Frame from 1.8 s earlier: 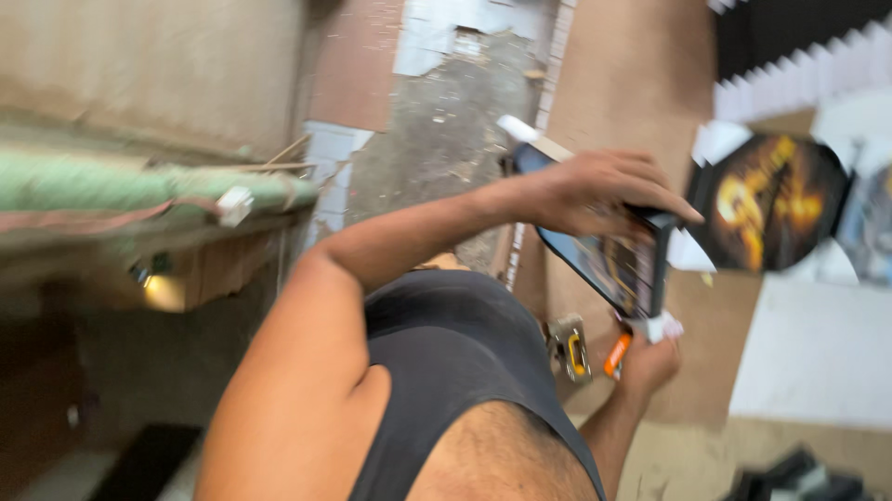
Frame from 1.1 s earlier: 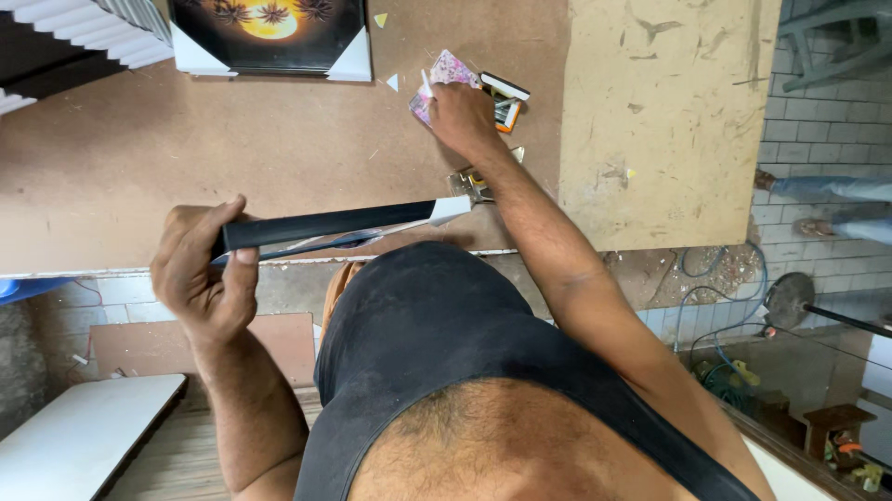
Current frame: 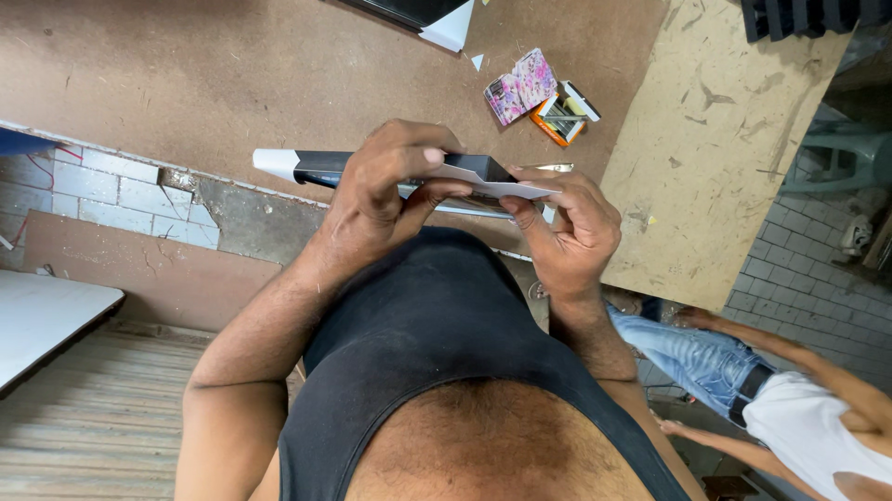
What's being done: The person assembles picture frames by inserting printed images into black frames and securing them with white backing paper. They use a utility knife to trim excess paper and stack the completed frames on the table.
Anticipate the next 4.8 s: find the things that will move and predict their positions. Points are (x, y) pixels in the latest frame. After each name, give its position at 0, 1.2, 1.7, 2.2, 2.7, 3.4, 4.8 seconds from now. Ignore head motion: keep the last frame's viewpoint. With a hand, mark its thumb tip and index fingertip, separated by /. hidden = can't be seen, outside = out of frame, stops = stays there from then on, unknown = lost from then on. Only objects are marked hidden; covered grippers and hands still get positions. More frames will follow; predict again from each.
black-framed Kaaba and clock tower picture: (411, 181) (373, 164) (339, 126) (339, 125) (344, 119) (359, 120) (570, 252)
white paper corner protector: (488, 182) (466, 181) (436, 182) (439, 183) (444, 184) (448, 176) hidden
metal staple gun with yellow handle: (549, 170) (536, 186) (510, 198) (459, 206) (460, 205) (548, 197) (557, 186)
left hand: (468, 191)/(447, 150) (450, 209)/(450, 174) (443, 196)/(432, 189) (443, 203)/(433, 193) (445, 200)/(435, 193) (359, 212)/(371, 205) (547, 256)/(580, 243)
right hand: (507, 199)/(521, 184) (535, 165)/(540, 170) (513, 218)/(526, 198) (454, 212)/(479, 216) (453, 212)/(472, 210) (530, 211)/(551, 198) (633, 285)/(650, 242)

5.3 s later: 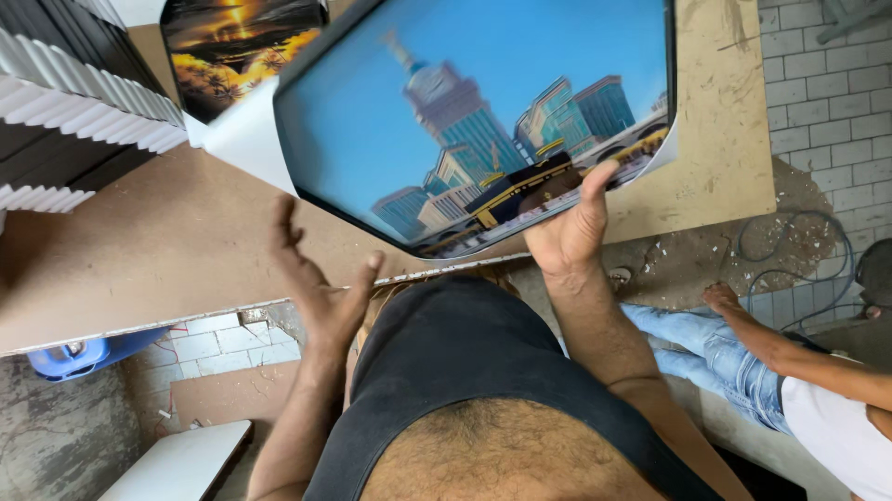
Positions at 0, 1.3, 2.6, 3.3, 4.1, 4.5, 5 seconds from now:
black-framed Kaaba and clock tower picture: (481, 118) outside outside hidden hidden hidden hidden
left hand: (377, 257)/(280, 210) outside outside (202, 178)/(200, 168) (388, 213)/(379, 197) (384, 217)/(378, 205) (373, 212)/(368, 202)
right hand: (605, 180)/(560, 136) outside (81, 117)/(63, 47) (425, 157)/(423, 155) outside outside outside

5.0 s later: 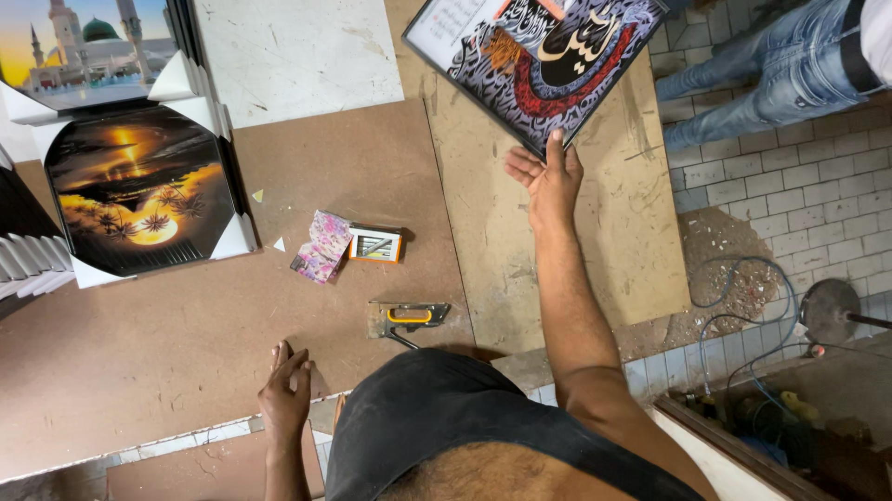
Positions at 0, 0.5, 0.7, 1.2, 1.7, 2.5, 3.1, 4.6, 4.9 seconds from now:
black-framed purple and white calligraphy picture: (537, 49) (340, 237) (277, 327) (256, 438) (225, 422) (249, 497) outside outside outside
left hand: (307, 363)/(302, 352) (211, 343)/(219, 306) (149, 373)/(168, 343) (121, 466)/(142, 418) outside/(134, 444) outside/(153, 461) outside/(154, 494) (160, 488)/(146, 429) outside/(61, 498)
right hand: (558, 133)/(544, 132) (469, 310)/(459, 290) (423, 378)/(414, 344) (388, 405)/(362, 354) (345, 469)/(354, 393) (358, 495)/(363, 412) outside/(384, 447) (352, 460)/(345, 445) (356, 477)/(351, 451)

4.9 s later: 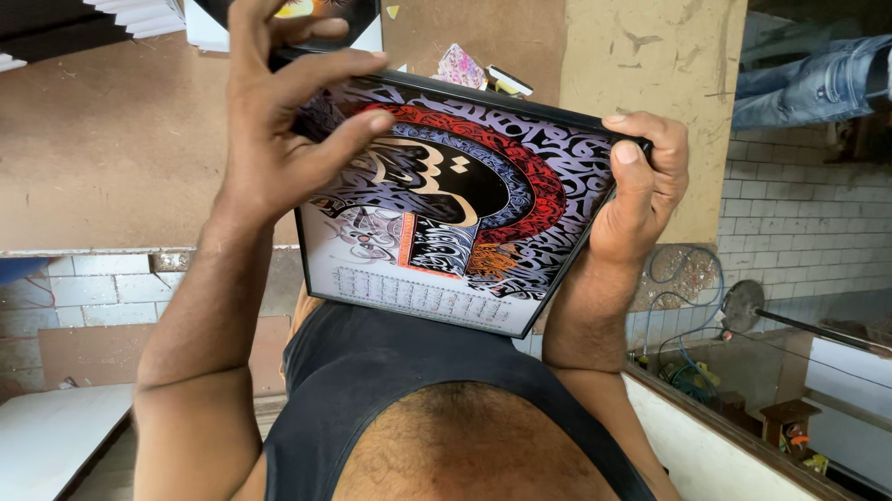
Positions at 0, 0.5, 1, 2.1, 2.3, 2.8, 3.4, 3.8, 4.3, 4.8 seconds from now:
black-framed purple and white calligraphy picture: (443, 216) (443, 227) (448, 220) (370, 101) (424, 131) (426, 200) (449, 91) (468, 152) (439, 170) (351, 213)
left hand: (381, 118)/(358, 48) (404, 135)/(389, 97) (455, 169)/(434, 93) (262, 37)/(249, 12) (309, 108)/(304, 63) (335, 190)/(301, 133) (340, 154)/(325, 108) (270, 166)/(326, 94) (329, 220)/(308, 145) (310, 231)/(227, 159)
right hand: (625, 154)/(621, 132) (594, 157)/(599, 146) (633, 144)/(595, 131) (540, 255)/(491, 177) (547, 205)/(554, 130) (531, 252)/(571, 177) (598, 194)/(575, 134) (586, 181)/(584, 151) (565, 189)/(574, 145) (379, 232)/(381, 205)

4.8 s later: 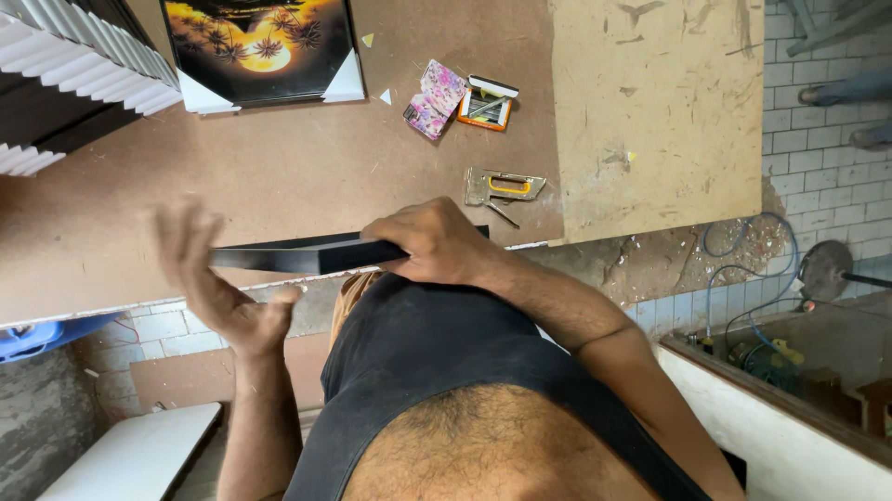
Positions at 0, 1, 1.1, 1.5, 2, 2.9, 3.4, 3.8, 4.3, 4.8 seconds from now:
metal staple gun with yellow handle: (503, 186) (503, 186) (503, 186) (503, 186) (503, 186) (503, 186) (503, 186) (461, 189) (477, 208) (451, 228)
black-framed purple and white calligraphy picture: (341, 252) (324, 290) (325, 289) (321, 249) (338, 243) (327, 253) (347, 265) (281, 255) (310, 236) (319, 248)
white paper corner protector: hidden (404, 114) (406, 117) (413, 121) (417, 160) (366, 238) (386, 263) (350, 237) (410, 223) (422, 222)
left hand: (296, 283)/(210, 224) (334, 301)/(314, 276) (342, 294)/(322, 271) (346, 236)/(321, 203) (389, 251)/(331, 188) (360, 250)/(338, 248) (381, 287)/(367, 236) (357, 264)/(343, 238) (421, 233)/(413, 229) (436, 236)/(425, 231)
right hand: (373, 266)/(370, 240) (404, 137)/(405, 128) (411, 130)/(412, 122) (453, 152)/(458, 143) (453, 200)/(467, 173) (402, 250)/(404, 213) (372, 240)/(379, 256) (453, 191)/(464, 177) (489, 223)/(493, 205) (453, 235)/(472, 221)

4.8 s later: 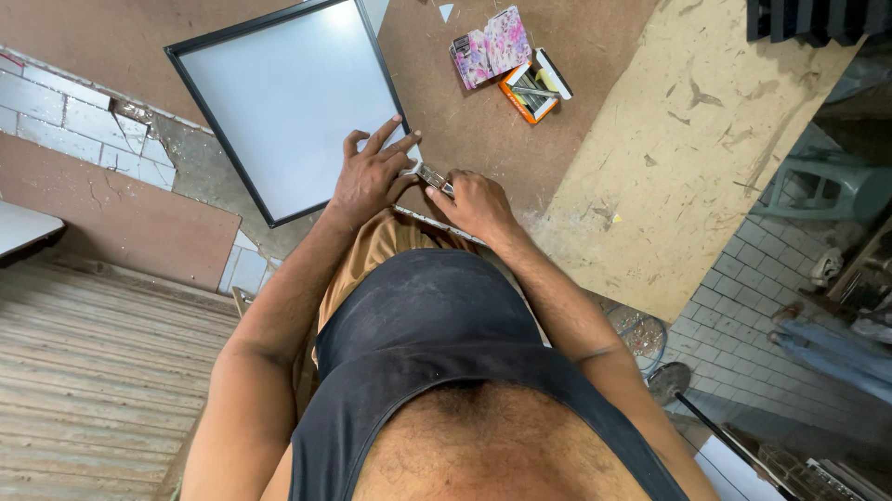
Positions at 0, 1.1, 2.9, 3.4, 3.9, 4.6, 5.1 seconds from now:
metal staple gun with yellow handle: (439, 182) (510, 241) stops
black-framed purple and white calligraphy picture: (290, 109) (347, 84) (371, 167) stops
white paper corner protector: (413, 159) outside (265, 84) stops
left hand: (416, 181)/(408, 169) (262, 188)/(245, 143) unknown
right hand: (431, 191)/(455, 191) (459, 173)/(465, 142) outside outside outside outside outside

